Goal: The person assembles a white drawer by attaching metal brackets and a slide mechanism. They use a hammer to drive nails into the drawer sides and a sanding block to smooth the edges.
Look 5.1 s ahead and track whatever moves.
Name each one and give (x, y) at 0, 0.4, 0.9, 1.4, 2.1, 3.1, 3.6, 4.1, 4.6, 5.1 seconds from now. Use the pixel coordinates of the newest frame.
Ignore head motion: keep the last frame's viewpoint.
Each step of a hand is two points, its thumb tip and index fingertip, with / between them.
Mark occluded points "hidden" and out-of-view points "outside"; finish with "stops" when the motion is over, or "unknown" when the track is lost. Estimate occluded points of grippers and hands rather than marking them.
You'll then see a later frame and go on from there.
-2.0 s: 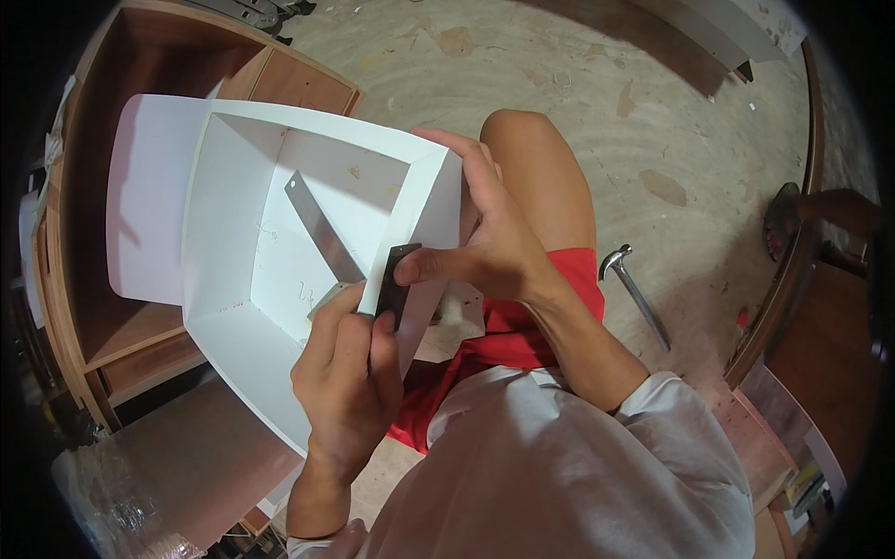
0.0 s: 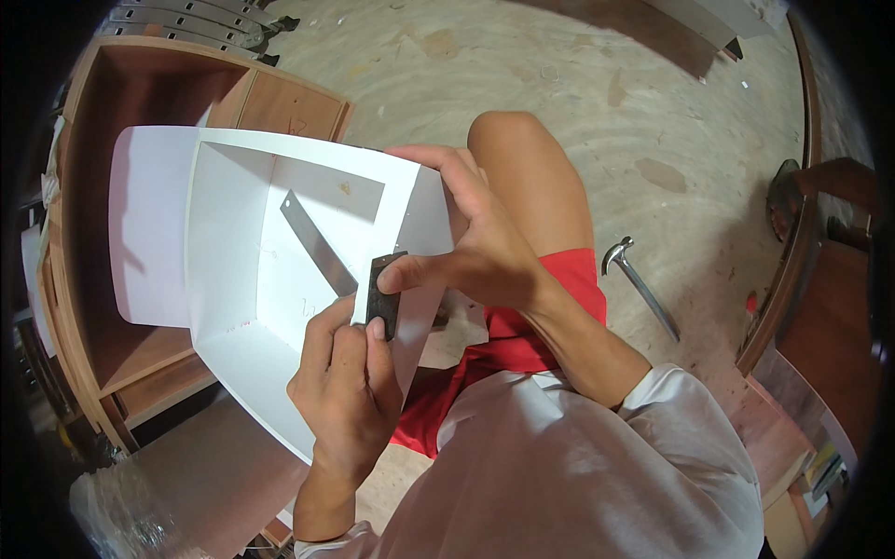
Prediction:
dark flat metal blade: (383, 293) (387, 284) (394, 256) (426, 254) (505, 235) (408, 328) (398, 279) (387, 269) (389, 260) (392, 249)
left hand: (367, 318)/(369, 331) (368, 313)/(371, 328) (372, 283)/(372, 297) (406, 304)/(396, 312) (419, 196)/(398, 146) (456, 156)/(431, 146) (450, 149)/(424, 156) (419, 137)/(415, 152) (426, 143)/(417, 152) (430, 143)/(424, 154)
right hand: (381, 293)/(395, 156) (385, 279)/(391, 159) (397, 237)/(396, 168) (433, 262)/(442, 211) (487, 262)/(503, 203) (396, 342)/(420, 299) (377, 315)/(414, 271) (367, 312)/(405, 264) (367, 302)/(410, 252) (368, 296)/(413, 241)

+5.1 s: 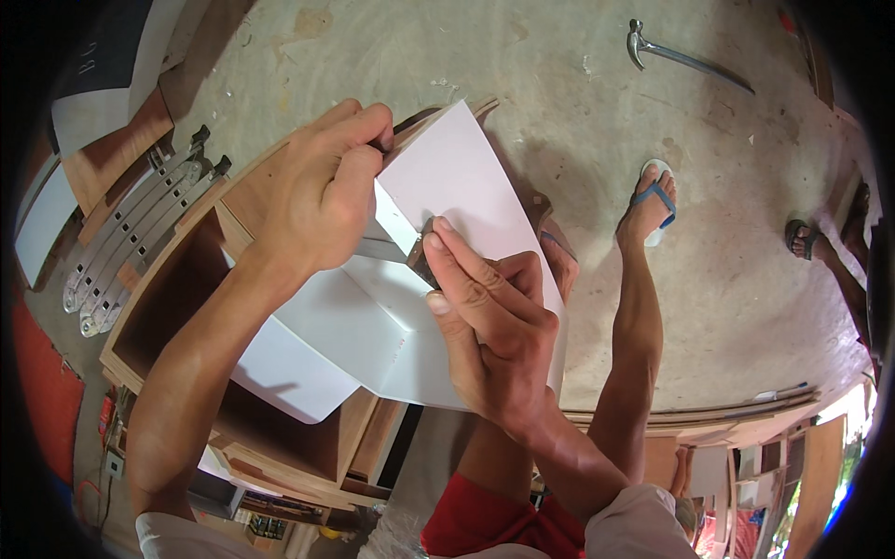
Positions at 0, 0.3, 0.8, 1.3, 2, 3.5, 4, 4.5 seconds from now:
dark flat metal blade: (421, 259) (420, 257) (406, 246) (489, 260) (432, 250) (410, 229) (391, 187) (459, 235)
left hand: (363, 150)/(373, 153) (363, 153)/(372, 153) (367, 151)/(371, 160) (361, 151)/(367, 157) (359, 156)/(364, 162) (344, 149)/(374, 156) (339, 157)/(370, 154) (350, 161)/(373, 150)
right hand: (438, 301)/(427, 246) (436, 301)/(425, 247) (424, 292)/(413, 238) (475, 295)/(489, 237) (436, 288)/(432, 232) (421, 270)/(414, 211) (402, 222)/(398, 161) (462, 262)/(469, 200)

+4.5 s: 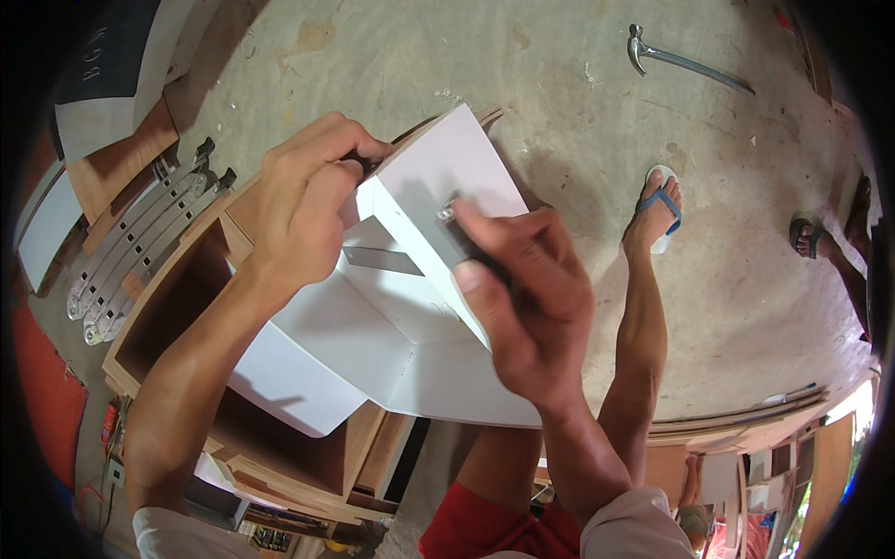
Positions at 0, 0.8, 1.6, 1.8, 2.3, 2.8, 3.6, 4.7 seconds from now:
dark flat metal blade: (466, 240) (689, 381) (674, 376) (563, 222) (473, 151) (462, 152) (456, 150) (428, 109)
left hand: (353, 167)/(376, 157) (383, 167)/(388, 175) (408, 170)/(345, 186) (428, 162)/(424, 171) (422, 180)/(421, 167) (432, 176)/(427, 165) (438, 179)/(429, 169) (414, 194)/(423, 173)
right hand: (470, 268)/(475, 204) (652, 369)/(654, 383) (650, 399)/(670, 331) (528, 272)/(520, 171) (451, 184)/(421, 145) (436, 189)/(409, 152) (423, 189)/(417, 149) (405, 132)/(442, 159)

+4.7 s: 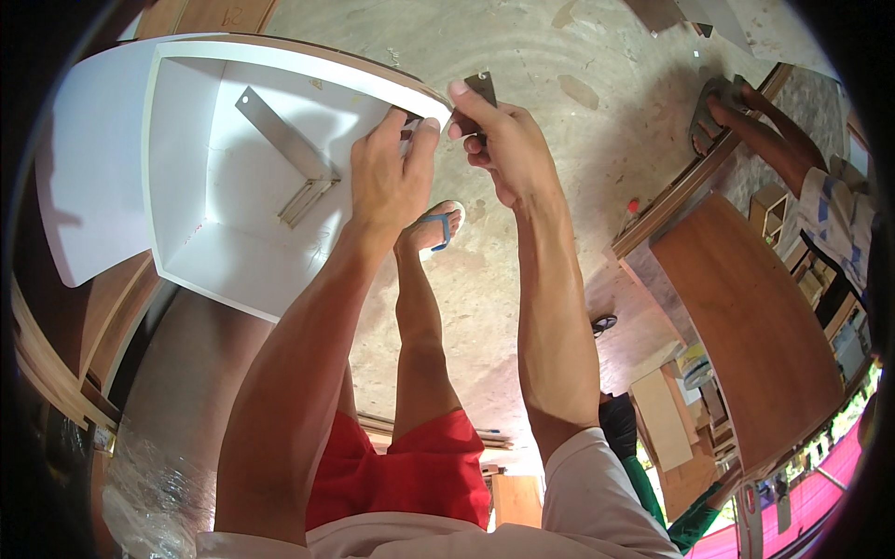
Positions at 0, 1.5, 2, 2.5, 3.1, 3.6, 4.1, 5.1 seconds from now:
dark flat metal blade: (478, 103) (476, 379) (448, 438) (439, 438) (487, 411) (430, 450) (427, 419) (397, 333)
left hand: (429, 123)/(426, 114) (196, 31)/(196, 33) (189, 43)/(197, 28) (217, 37)/(240, 22) (330, 321)/(329, 301) (347, 318)/(339, 302) (350, 319)/(339, 310) (329, 327)/(329, 317)
right hand: (457, 96)/(451, 122) (460, 374)/(460, 375) (434, 435)/(433, 436) (426, 436)/(422, 437) (485, 410)/(480, 411) (417, 454)/(434, 454) (421, 431)/(422, 409) (409, 328)/(397, 334)

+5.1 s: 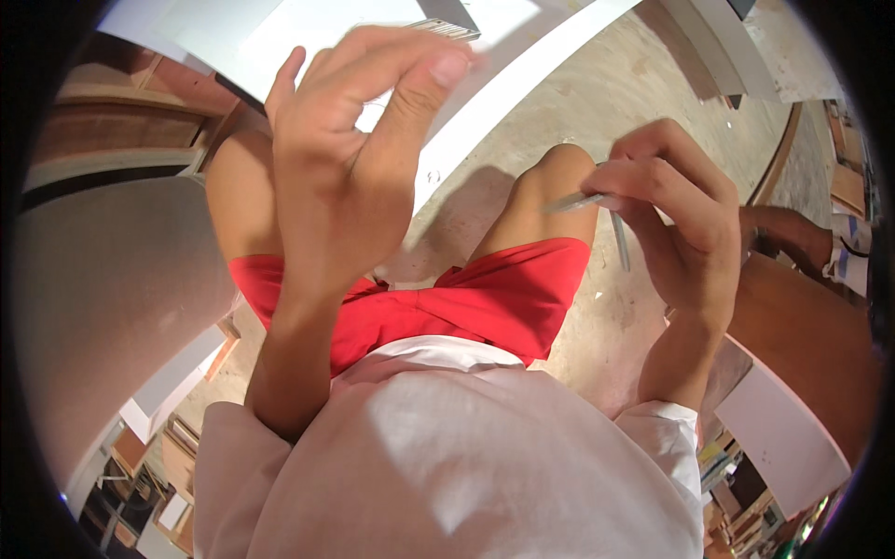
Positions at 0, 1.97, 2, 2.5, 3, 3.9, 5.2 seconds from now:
dark flat metal blade: (576, 201) (485, 169) (486, 169) (459, 175) (462, 171) (438, 185) (493, 133)
left hand: (445, 91)/(458, 70) (491, 167)/(418, 152) (489, 167)/(416, 152) (474, 170)/(406, 146) (469, 168)/(401, 145) (455, 181)/(402, 144) (410, 212)/(385, 189)
right hand: (605, 193)/(601, 172) (519, 150)/(494, 133) (518, 150)/(493, 133) (500, 150)/(472, 138) (502, 150)/(474, 136) (470, 165)/(442, 153) (521, 119)/(504, 101)

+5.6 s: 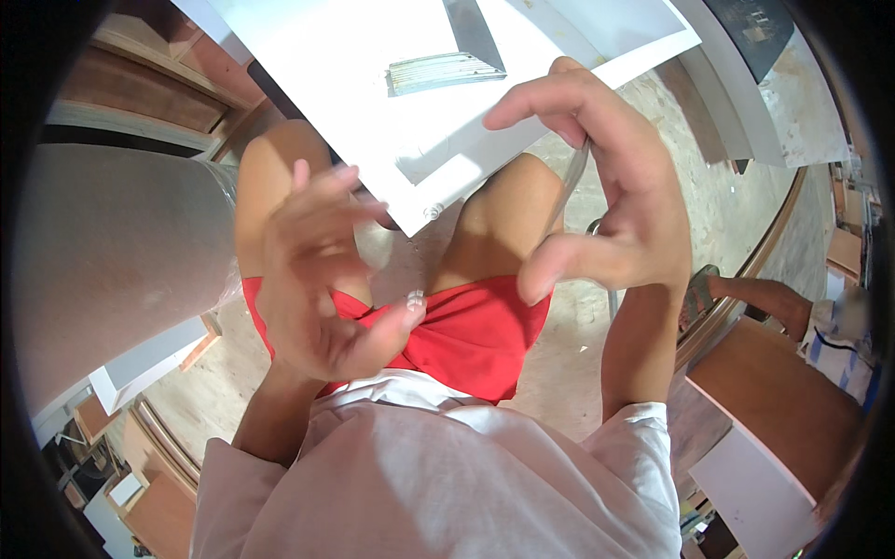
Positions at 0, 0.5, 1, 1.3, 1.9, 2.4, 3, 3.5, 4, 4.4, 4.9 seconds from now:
dark flat metal blade: (571, 179) (642, 250) (648, 260) (652, 267) (665, 288) (607, 238) (521, 289) (348, 52) (537, 172) (533, 213) (523, 220)
metal claw hammer: (613, 293) (613, 293) (591, 270) (596, 282) (733, 295) (643, 208) (597, 173) (687, 245) (652, 267) (659, 327) (677, 374)
left hand: (414, 272)/(394, 256) (419, 285)/(393, 276) (403, 229)/(423, 167) (404, 223)/(426, 162) (413, 218)/(423, 178) (419, 211)/(418, 176) (478, 270)/(499, 120) (339, 109)/(390, 38) (492, 191)/(567, 176) (488, 215)/(535, 221) (481, 214)/(520, 222)
right hand: (543, 247)/(524, 109) (616, 240)/(620, 238) (577, 268)/(593, 264) (583, 268)/(594, 273) (682, 289)/(680, 247) (613, 270)/(655, 193) (465, 322)/(653, 181) (576, 249)/(660, 215) (499, 233)/(612, 239) (518, 239)/(624, 265) (513, 257)/(628, 272)

